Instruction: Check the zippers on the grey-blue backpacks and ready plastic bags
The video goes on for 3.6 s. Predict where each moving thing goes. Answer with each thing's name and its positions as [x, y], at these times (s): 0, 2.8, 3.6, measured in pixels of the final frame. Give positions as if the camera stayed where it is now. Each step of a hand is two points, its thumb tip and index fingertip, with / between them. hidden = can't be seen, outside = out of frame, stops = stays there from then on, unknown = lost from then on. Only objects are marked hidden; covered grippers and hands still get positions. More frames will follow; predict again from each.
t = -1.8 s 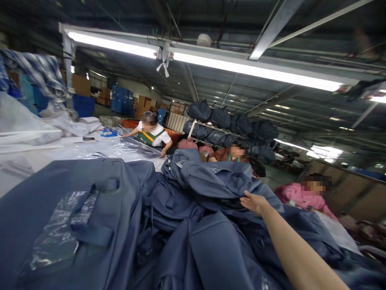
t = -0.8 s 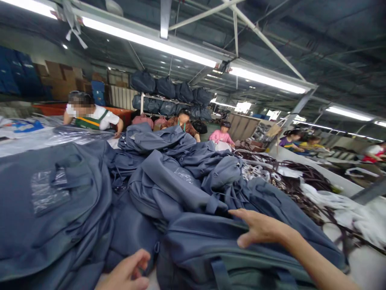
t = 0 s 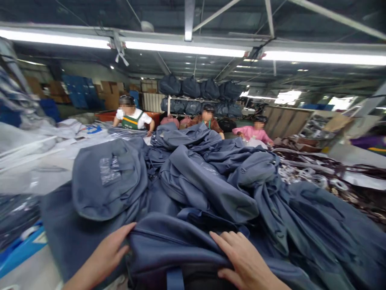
grey-blue zippered bag: [187, 258] [149, 265] [203, 262]
left hand: [127, 247]/[135, 225] [116, 252]/[125, 248] [200, 275]/[212, 275]

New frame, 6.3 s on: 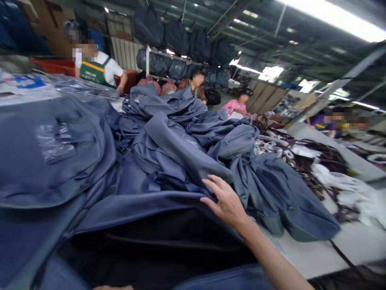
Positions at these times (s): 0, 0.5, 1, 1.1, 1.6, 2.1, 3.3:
grey-blue zippered bag: [163, 246] [198, 246] [236, 247] stops
translucent white plastic bag: [270, 241] [270, 241] [315, 276] [308, 270] [293, 255] [285, 250] [246, 200]
right hand: [205, 194]/[204, 180] outside/[275, 276] [361, 262]/[345, 267] [379, 273]/[362, 276] unknown

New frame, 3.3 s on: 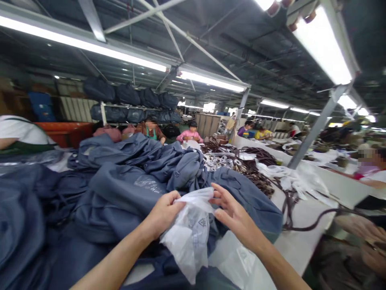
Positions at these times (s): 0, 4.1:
grey-blue zippered bag: [166, 275] outside
right hand: [206, 209]/[207, 185] outside

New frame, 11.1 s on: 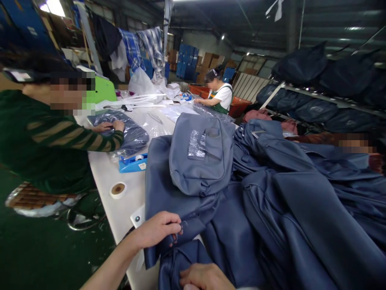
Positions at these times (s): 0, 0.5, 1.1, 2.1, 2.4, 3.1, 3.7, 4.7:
grey-blue zippered bag: [184, 264] [189, 256] [192, 259] [194, 266] [190, 270] [185, 274] [183, 272] [185, 279]
grey-blue shoulder strap with metal clip: [156, 251] [170, 230] [174, 231] [184, 227] [182, 226] [169, 229] [139, 254] [137, 251]
left hand: [182, 228]/[180, 235] [186, 206]/[188, 206] [185, 219]/[189, 218] [183, 228]/[186, 232] [182, 229]/[180, 236] [171, 228]/[165, 239] [169, 245]/[165, 262] [168, 250]/[169, 257]
right hand: [184, 273]/outside [177, 224]/[176, 203] [188, 208]/[185, 211] [188, 224]/[181, 217] [190, 268]/[189, 232] outside/[173, 289] [182, 260]/[172, 256] [178, 251]/[178, 257]

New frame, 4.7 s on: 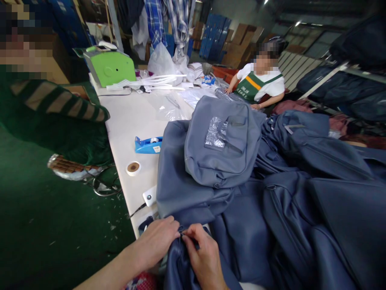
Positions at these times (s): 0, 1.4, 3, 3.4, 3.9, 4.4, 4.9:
grey-blue zippered bag: [190, 262] [201, 273] outside outside outside outside outside
grey-blue shoulder strap with metal clip: [147, 226] [166, 226] outside [227, 271] outside outside outside
left hand: [176, 233]/[176, 238] [169, 226]/[176, 225] outside [218, 287]/[213, 278] [213, 267]/[219, 263] unknown

